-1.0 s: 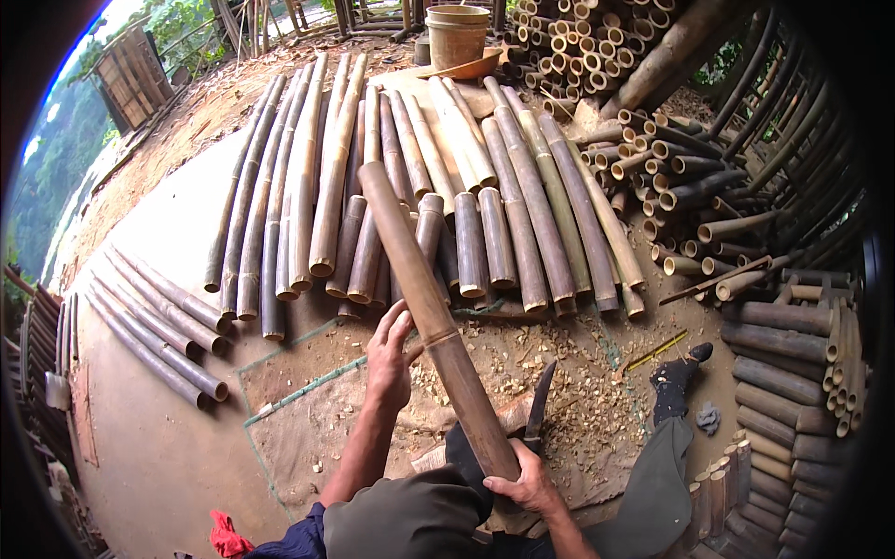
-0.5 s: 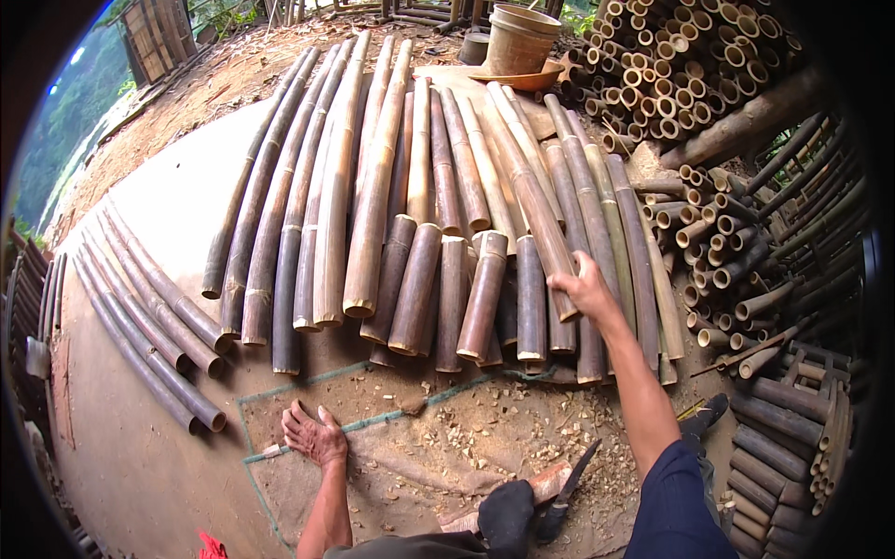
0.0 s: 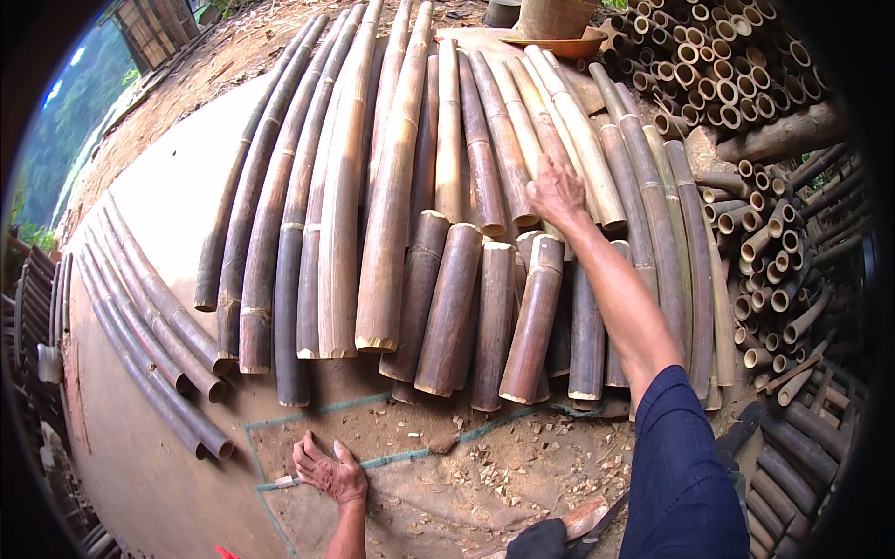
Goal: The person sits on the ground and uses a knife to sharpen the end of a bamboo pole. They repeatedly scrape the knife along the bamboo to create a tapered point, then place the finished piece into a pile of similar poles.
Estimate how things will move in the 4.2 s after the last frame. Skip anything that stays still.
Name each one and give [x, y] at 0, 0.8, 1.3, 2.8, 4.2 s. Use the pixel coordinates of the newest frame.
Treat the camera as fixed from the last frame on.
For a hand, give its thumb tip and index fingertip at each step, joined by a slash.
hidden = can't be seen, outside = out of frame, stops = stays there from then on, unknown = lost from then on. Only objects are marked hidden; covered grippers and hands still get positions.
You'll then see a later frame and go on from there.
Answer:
purplish-brown bamboo pole: [427, 140] [427, 140] [418, 135] [457, 117] [634, 226]
right hand: [536, 186]/[550, 168] [431, 197]/[433, 201] [426, 227]/[432, 213] [461, 171]/[449, 192] [595, 325]/[609, 288]

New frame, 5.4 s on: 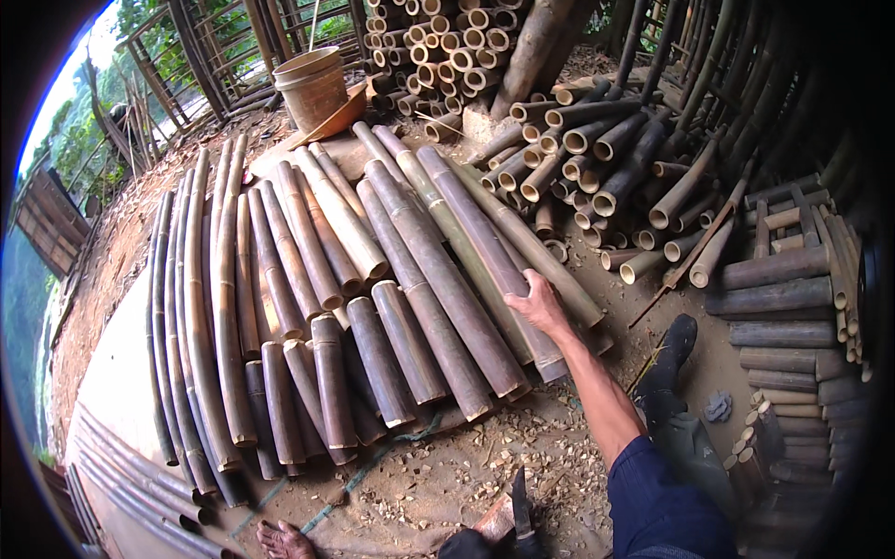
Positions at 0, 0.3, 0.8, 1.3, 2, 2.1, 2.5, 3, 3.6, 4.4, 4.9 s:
grey-purple bamboo pole: [492, 254] [456, 285] [435, 308] [435, 308] [435, 308] [435, 308] [435, 308] [462, 295] [510, 313] stops
smooth dark brown bamboo pole: hidden [471, 202] [467, 194] [439, 166] [439, 233] [432, 301] [364, 497] [343, 519] [332, 515] [347, 516] [347, 517]
dark-bladed knife: [522, 513] [522, 513] [522, 513] [522, 513] [522, 513] [522, 513] [522, 513] [522, 513] [526, 508] [529, 530] [523, 525]
left hand: [289, 515]/[265, 515] [282, 517]/[259, 516] [286, 517]/[263, 516] [290, 521]/[266, 519] [270, 515]/[255, 520] [264, 496]/[252, 496] [317, 447]/[323, 444] [293, 489]/[298, 480] [278, 481]/[285, 474] [314, 486]/[300, 477] [325, 497]/[312, 482]
right hand: [520, 300]/[540, 274] [472, 336]/[492, 302] [499, 240]/[501, 250] [506, 188]/[507, 199] [559, 347]/[528, 339] [574, 451]/[545, 416] [525, 516]/[533, 481] [509, 401]/[523, 365] [532, 525]/[545, 517] [527, 558]/[544, 542] [527, 548]/[543, 538]

